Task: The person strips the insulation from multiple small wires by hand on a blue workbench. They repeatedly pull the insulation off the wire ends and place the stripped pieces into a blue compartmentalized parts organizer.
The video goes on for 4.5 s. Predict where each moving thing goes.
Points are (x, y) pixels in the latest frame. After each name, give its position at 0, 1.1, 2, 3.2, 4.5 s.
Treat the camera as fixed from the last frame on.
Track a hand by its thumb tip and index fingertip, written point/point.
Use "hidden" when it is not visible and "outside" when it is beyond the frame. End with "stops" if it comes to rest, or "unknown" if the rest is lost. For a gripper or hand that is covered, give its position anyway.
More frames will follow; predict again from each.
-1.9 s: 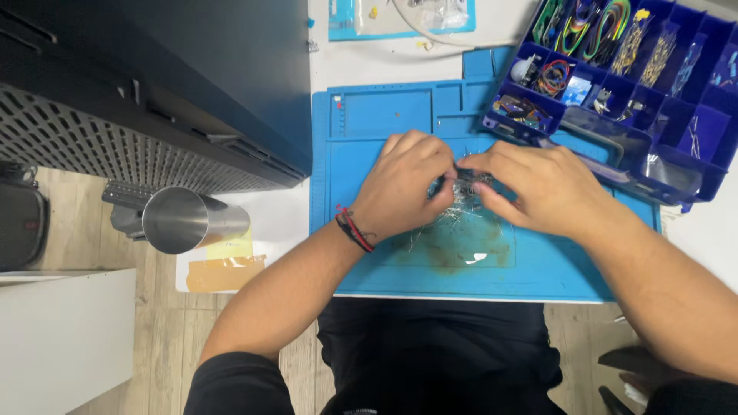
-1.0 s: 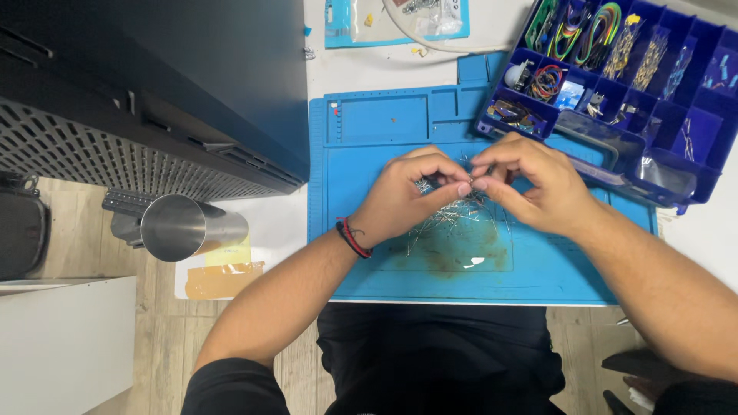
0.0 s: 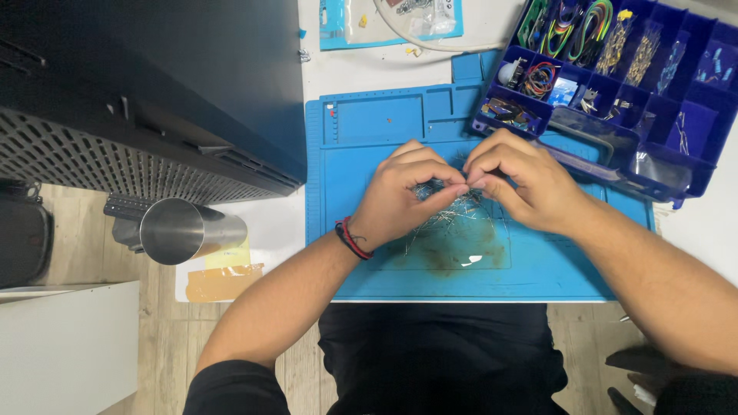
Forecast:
small thin wire piece: (467, 184) (463, 173) (461, 170) (475, 180) (476, 184)
left hand: (465, 186)/(465, 184) (457, 177)/(461, 172) (454, 176)/(461, 172) (467, 188)/(472, 179) (469, 191)/(472, 176)
right hand: (472, 175)/(467, 179) (462, 187)/(464, 159) (461, 201)/(467, 162) (475, 177)/(480, 178) (477, 178)/(481, 180)

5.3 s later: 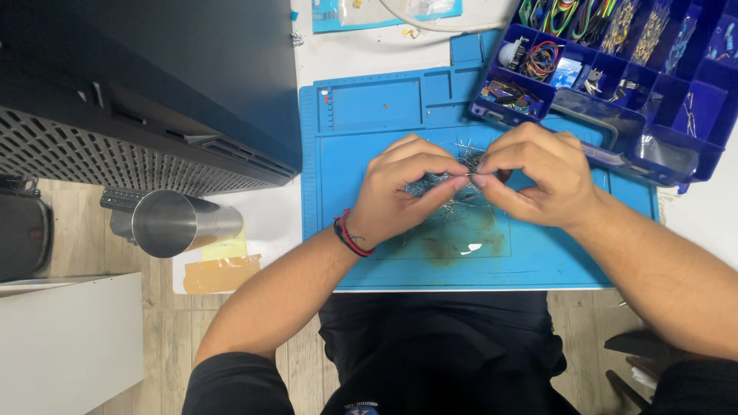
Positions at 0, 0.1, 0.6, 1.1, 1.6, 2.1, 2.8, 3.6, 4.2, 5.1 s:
left hand: (466, 178)/(469, 174) (465, 179)/(468, 174) (464, 178)/(468, 177) (463, 179)/(468, 178) (464, 177)/(470, 175) (462, 176)/(467, 175) (462, 174)/(467, 174) (460, 173)/(467, 170) (454, 163)/(455, 157) (432, 137)/(445, 146)
right hand: (472, 168)/(478, 171) (470, 170)/(478, 174) (468, 169)/(477, 172) (463, 173)/(473, 174) (465, 167)/(472, 172) (462, 169)/(471, 174) (469, 167)/(475, 173) (473, 157)/(469, 163) (461, 181)/(463, 131) (509, 103)/(558, 53)

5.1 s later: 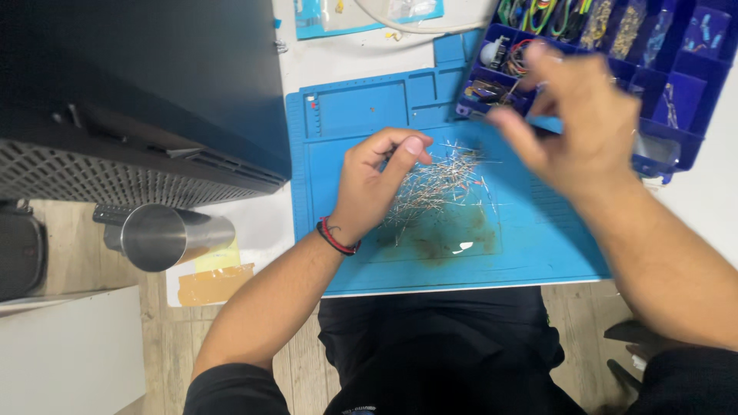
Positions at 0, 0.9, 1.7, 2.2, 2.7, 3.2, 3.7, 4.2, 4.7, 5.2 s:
left hand: (415, 140)/(430, 148) (408, 132)/(417, 130) (441, 161)/(391, 171) (419, 140)/(389, 151) (441, 161)/(393, 159) (431, 154)/(384, 173) (444, 175)/(387, 185) (426, 171)/(432, 165) (452, 191)/(454, 180) (421, 152)/(450, 172)
right hand: (491, 102)/(533, 52) (558, 47)/(602, 100) (382, 275)/(372, 163) (360, 245)/(350, 135) (337, 266)/(335, 148) (345, 256)/(336, 164) (342, 270)/(342, 180) (469, 172)/(422, 103) (490, 163)/(407, 133) (353, 243)/(339, 161)

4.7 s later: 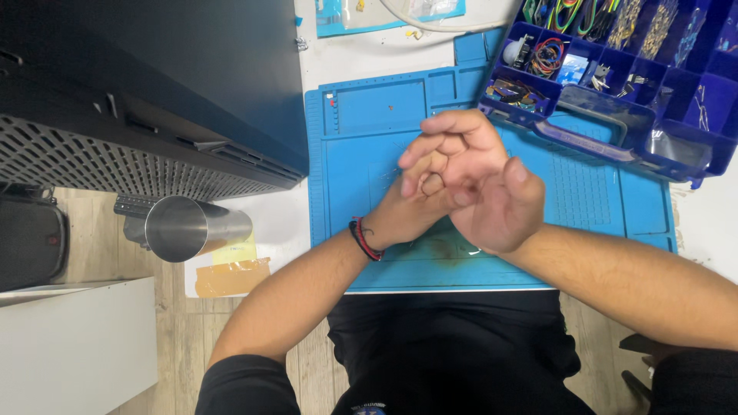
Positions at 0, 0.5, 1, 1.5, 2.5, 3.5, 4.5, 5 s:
left hand: (471, 191)/(472, 180) (441, 151)/(469, 172) (393, 150)/(439, 112) (433, 158)/(461, 167) (424, 232)/(458, 114) (461, 262)/(446, 136) (468, 254)/(473, 165) (464, 265)/(445, 273)
right hand: (514, 162)/(428, 131) (370, 240)/(359, 158) (384, 230)/(411, 131) (370, 228)/(364, 179) (444, 161)/(461, 65) (439, 130)/(369, 163) (423, 147)/(398, 160) (448, 162)/(388, 225)

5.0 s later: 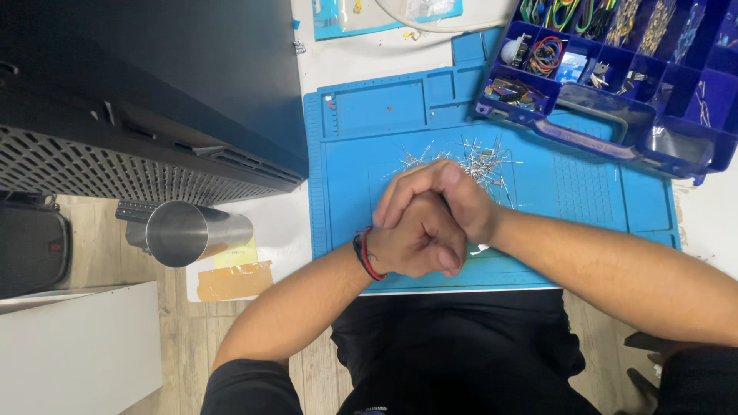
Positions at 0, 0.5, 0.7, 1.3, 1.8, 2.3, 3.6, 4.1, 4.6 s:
left hand: (465, 266)/(447, 274) (474, 262)/(446, 258) (374, 234)/(421, 236) (408, 232)/(471, 241) (399, 118)/(394, 87) (411, 133)/(418, 128) (447, 156)/(448, 147) (445, 157)/(448, 155) (447, 160)/(450, 163)
right hand: (447, 163)/(388, 227) (440, 201)/(411, 214) (439, 201)/(435, 214) (376, 275)/(397, 282) (451, 168)/(440, 137) (443, 171)/(454, 171) (458, 146)/(458, 149) (452, 155)/(457, 156) (460, 153)/(465, 157)

